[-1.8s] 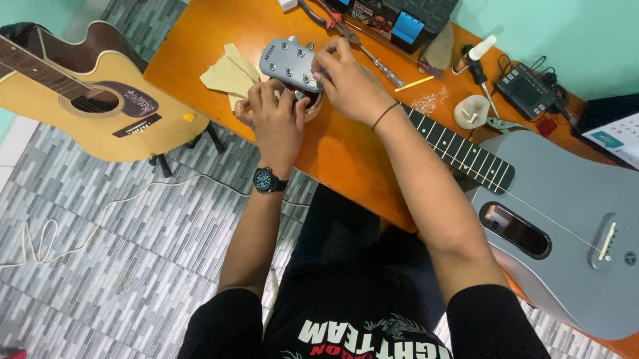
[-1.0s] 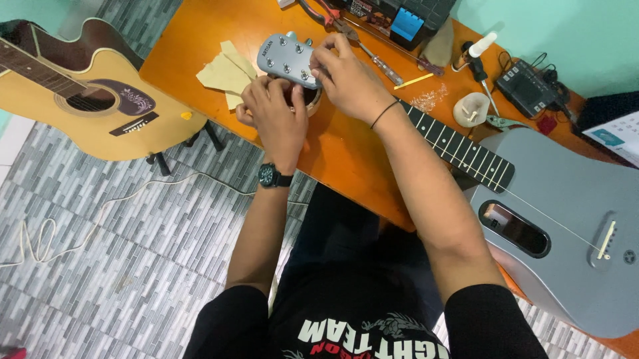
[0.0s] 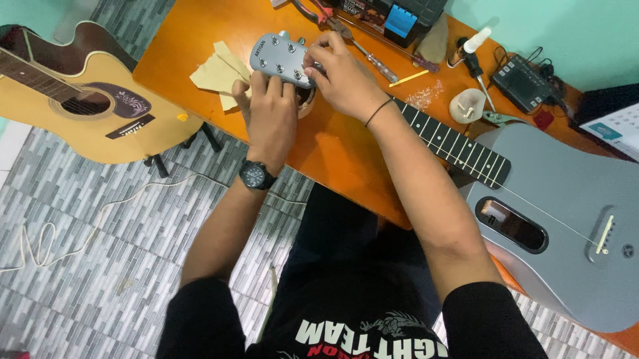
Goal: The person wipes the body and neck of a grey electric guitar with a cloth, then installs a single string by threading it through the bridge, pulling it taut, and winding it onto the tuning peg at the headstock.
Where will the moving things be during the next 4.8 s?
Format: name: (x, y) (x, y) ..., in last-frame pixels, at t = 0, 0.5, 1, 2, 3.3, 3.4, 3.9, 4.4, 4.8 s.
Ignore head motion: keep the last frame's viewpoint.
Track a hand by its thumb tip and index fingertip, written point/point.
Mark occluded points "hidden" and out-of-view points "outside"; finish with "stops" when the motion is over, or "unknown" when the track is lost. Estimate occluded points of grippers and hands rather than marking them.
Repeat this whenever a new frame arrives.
left hand: (284, 89)/(289, 99) (296, 96)/(286, 95) (295, 92)/(287, 95) (296, 90)/(290, 96) (323, 85)/(314, 83) (320, 83)/(317, 82) (303, 93)/(289, 90) (289, 88)/(286, 97) (294, 86)/(288, 98)
right hand: (307, 69)/(312, 68) (307, 70)/(306, 68) (307, 68)/(311, 69) (312, 73)/(324, 77) (310, 68)/(312, 69) stops

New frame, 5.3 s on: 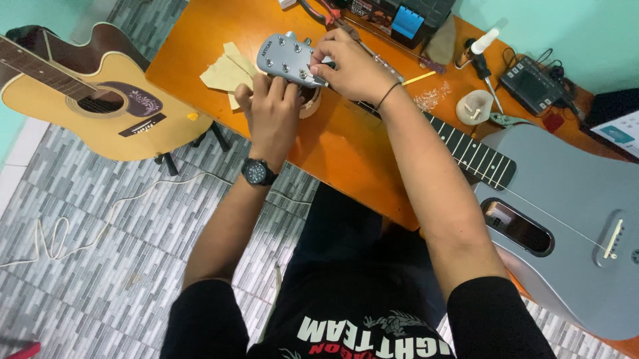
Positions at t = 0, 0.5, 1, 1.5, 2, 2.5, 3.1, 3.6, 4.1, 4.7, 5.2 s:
thin metal guitar string: (455, 159) (456, 161) (454, 159) (455, 161) (458, 163) (460, 164) (464, 166) stops
left hand: (291, 85)/(291, 101) (299, 89)/(292, 91) (296, 89)/(295, 95) (293, 83)/(291, 101) (299, 88)/(292, 93) (303, 94)/(296, 95) (298, 89)/(291, 94) (299, 93)/(295, 96) (298, 83)/(294, 96) (300, 93)/(292, 97) (302, 98)/(290, 93)

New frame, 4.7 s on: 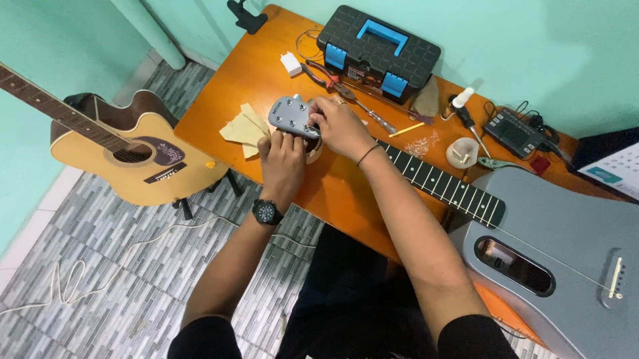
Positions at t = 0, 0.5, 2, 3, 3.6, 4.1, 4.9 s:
left hand: (304, 144)/(298, 148) (307, 148)/(295, 144) (302, 140)/(298, 147) (308, 144)/(299, 145) (304, 142)/(300, 147) (304, 141)/(300, 144) (290, 134)/(300, 121)
right hand: (313, 116)/(315, 119) (313, 116)/(316, 120) (312, 115)/(313, 119) (313, 116)/(313, 120) (321, 127)/(317, 114) (375, 172)/(380, 169) (634, 323)/outside

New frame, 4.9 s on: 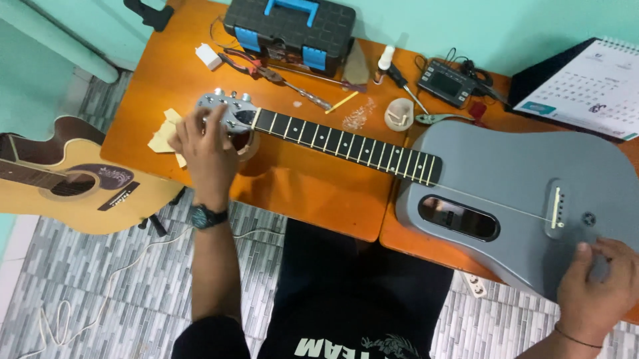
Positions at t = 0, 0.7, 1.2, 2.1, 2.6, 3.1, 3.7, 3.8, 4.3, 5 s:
left hand: (220, 129)/(224, 113) (218, 111)/(220, 114) (227, 120)/(227, 112) (229, 131)/(225, 122) (238, 130)/(230, 125) (231, 126)/(231, 124) (220, 121)/(224, 121) (219, 121)/(222, 122) (225, 122)/(219, 124) (232, 121)/(230, 115)
right hand: (586, 243)/(592, 248) (510, 205)/(518, 204) (246, 114)/(243, 108) (241, 116)/(231, 122) (234, 118)/(233, 119) (236, 116)/(232, 116) (234, 114)/(227, 110) (233, 114)/(226, 111) (232, 114)/(224, 108) (233, 111)/(224, 106)

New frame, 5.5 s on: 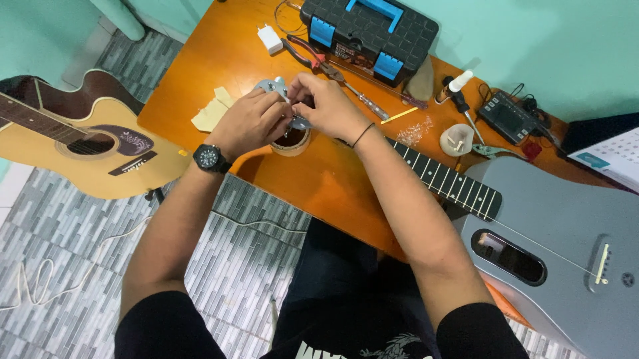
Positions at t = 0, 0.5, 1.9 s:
left hand: (293, 120)/(288, 112) (288, 117)/(285, 112) (264, 129)/(267, 126)
right hand: (293, 108)/(289, 98) (293, 108)/(292, 99) (315, 93)/(305, 87)

